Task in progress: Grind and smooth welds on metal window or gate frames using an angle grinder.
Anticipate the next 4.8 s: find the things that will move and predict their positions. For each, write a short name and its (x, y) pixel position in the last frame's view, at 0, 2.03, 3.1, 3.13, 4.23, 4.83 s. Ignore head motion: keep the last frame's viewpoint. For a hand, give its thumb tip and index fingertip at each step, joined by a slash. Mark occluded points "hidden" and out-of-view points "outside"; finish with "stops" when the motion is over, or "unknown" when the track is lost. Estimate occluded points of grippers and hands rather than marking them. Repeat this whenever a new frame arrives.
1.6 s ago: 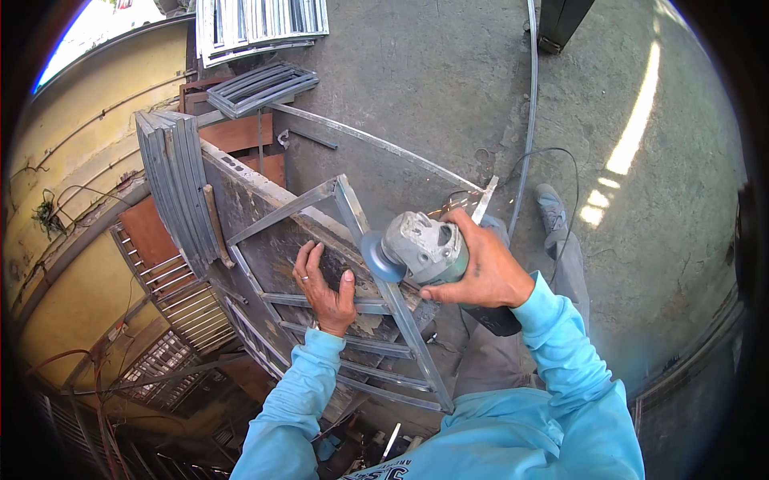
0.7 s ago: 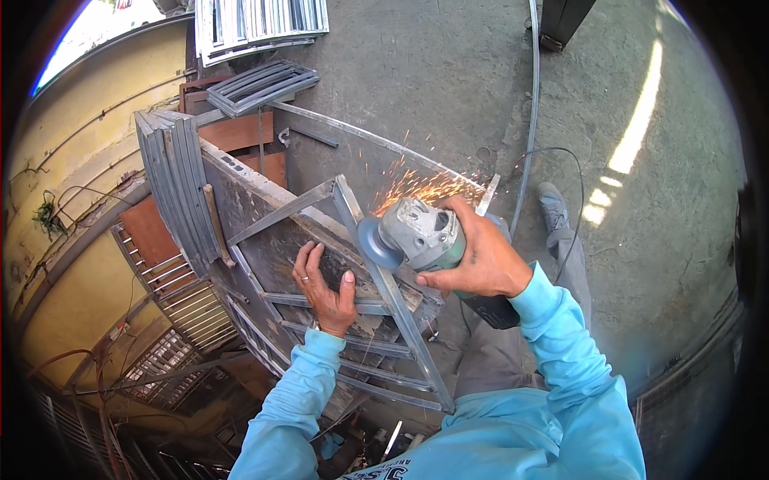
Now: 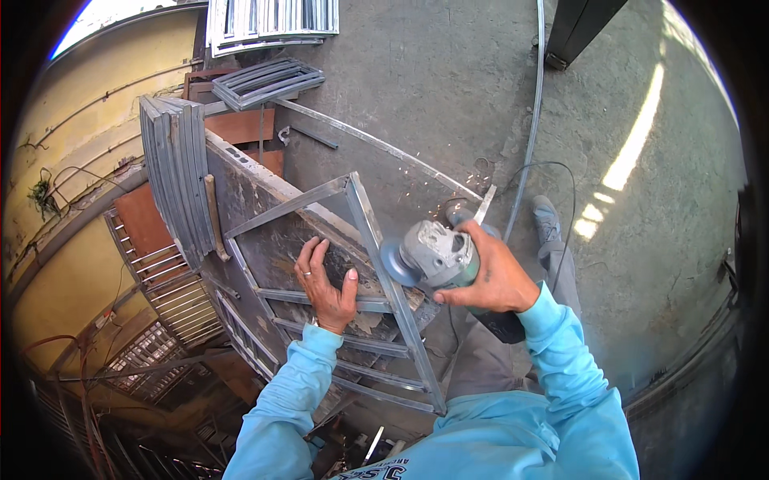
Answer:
green and silver angle grinder: (457, 266) (410, 207) (378, 157) (377, 158) (372, 152) (379, 149)
right hand: (439, 294)/(454, 235) (421, 253)/(402, 161) (421, 170)/(340, 129) (420, 169)/(340, 131) (414, 171)/(336, 124) (420, 172)/(343, 122)

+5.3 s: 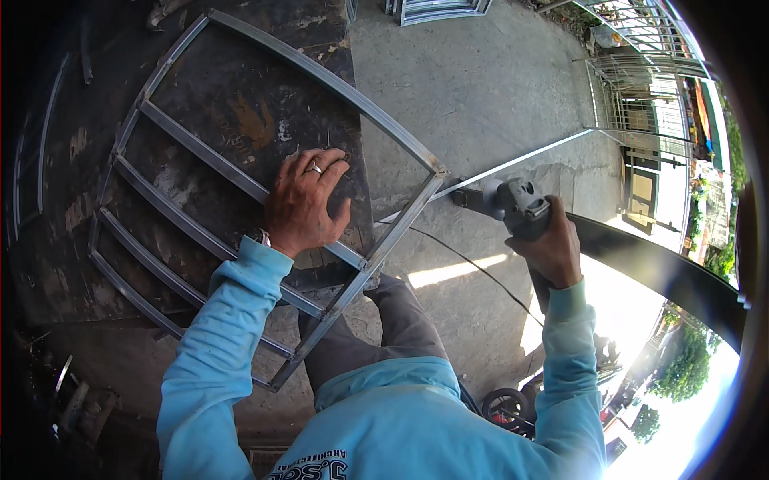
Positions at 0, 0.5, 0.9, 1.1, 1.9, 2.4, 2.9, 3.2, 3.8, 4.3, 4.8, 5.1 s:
green and silver angle grinder: (529, 223) (490, 291) (481, 287) (471, 280) (435, 276) (439, 281) (487, 294) (506, 284) (501, 287) (431, 279) (412, 271) (412, 267)
welded metal frame with crossbars: (258, 196) (269, 206) (267, 228) (254, 247) (219, 248) (204, 248) (207, 223) (207, 205) (192, 207) (178, 201) (173, 210) (169, 210)
left hand: (342, 199)/(346, 164) (378, 243)/(376, 213) (342, 292)/(351, 261) (323, 323)/(336, 293) unknown
right hand: (515, 242)/(542, 203) (494, 288)/(487, 262) (489, 293)/(472, 254) (470, 299)/(463, 248) (436, 299)/(427, 251) (437, 308)/(434, 257) (486, 304)/(478, 260) (519, 293)/(499, 260) (493, 306)/(493, 251) (429, 307)/(436, 252) (417, 298)/(414, 245) (419, 294)/(416, 242)

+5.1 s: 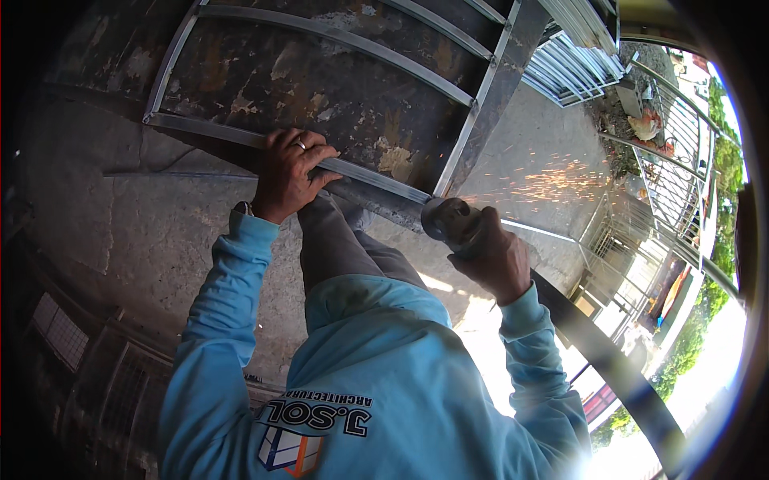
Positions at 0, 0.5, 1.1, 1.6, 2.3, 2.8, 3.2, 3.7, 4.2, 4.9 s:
green and silver angle grinder: (465, 230) (458, 231) (481, 248) (468, 244) (468, 238) (466, 235) (469, 232) (468, 232) (468, 229) (471, 249)
left hand: (337, 179)/(333, 153) (335, 176)/(333, 153) (428, 327)/(435, 298) (494, 301)/(507, 276) (497, 293)/(514, 282) (498, 292)/(519, 279) (501, 287)/(518, 275) (500, 283)/(521, 278) (502, 280)/(516, 280) (501, 296)/(513, 286)
right hand: (456, 253)/(480, 215) (450, 256)/(474, 215) (466, 269)/(496, 236) (457, 269)/(484, 231) (459, 261)/(483, 225) (458, 257)/(482, 222) (460, 252)/(485, 219) (460, 254)/(485, 219) (459, 253)/(483, 216) (458, 275)/(489, 238)

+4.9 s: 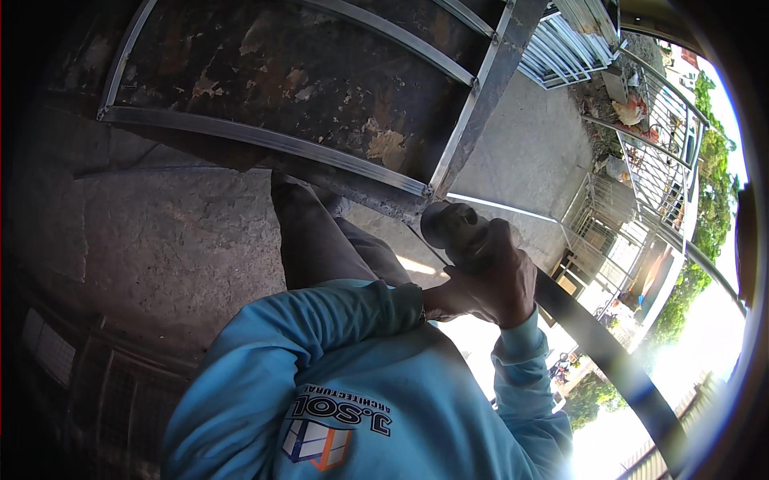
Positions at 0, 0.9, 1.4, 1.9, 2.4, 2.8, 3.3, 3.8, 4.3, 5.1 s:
green and silver angle grinder: (466, 240) (460, 233) (460, 228) (460, 231) (465, 242) (460, 241) (478, 209) (469, 210) (464, 207) (481, 174)
left hand: (498, 289)/(509, 277) (490, 283)/(509, 273) (469, 248)/(502, 254) (483, 269)/(499, 257) (485, 274)/(499, 265) (486, 282)/(502, 277) (496, 259)/(508, 261) (474, 273)/(487, 276) (468, 278)/(481, 280) unknown
right hand: (455, 270)/(488, 230) (453, 262)/(482, 218) (452, 259)/(482, 214) (452, 258)/(483, 204) (453, 269)/(490, 224) (450, 271)/(482, 225) (465, 224)/(505, 187) (463, 217)/(500, 180) (463, 208)/(504, 175) (459, 201)/(500, 165)

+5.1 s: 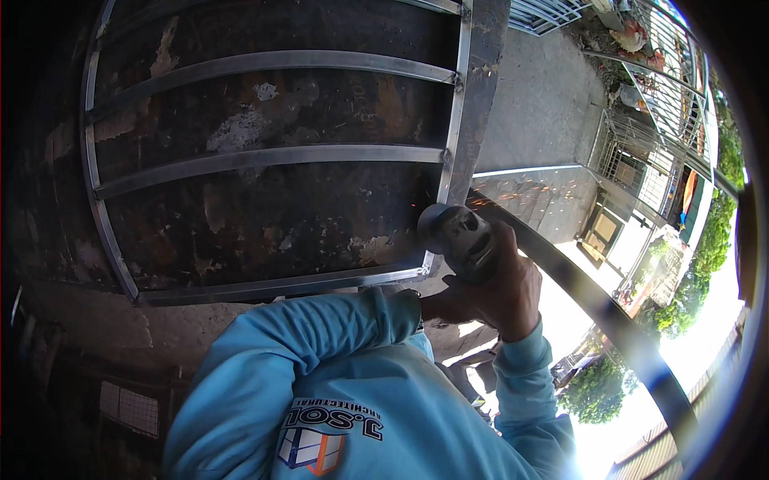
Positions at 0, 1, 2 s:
green and silver angle grinder: (471, 247) (493, 295) (496, 267)
welded metal frame with crossbars: (272, 144) (306, 106) (364, 160)
right hand: (453, 280)/(489, 232) (507, 304)/(484, 273) (500, 258)/(483, 240)

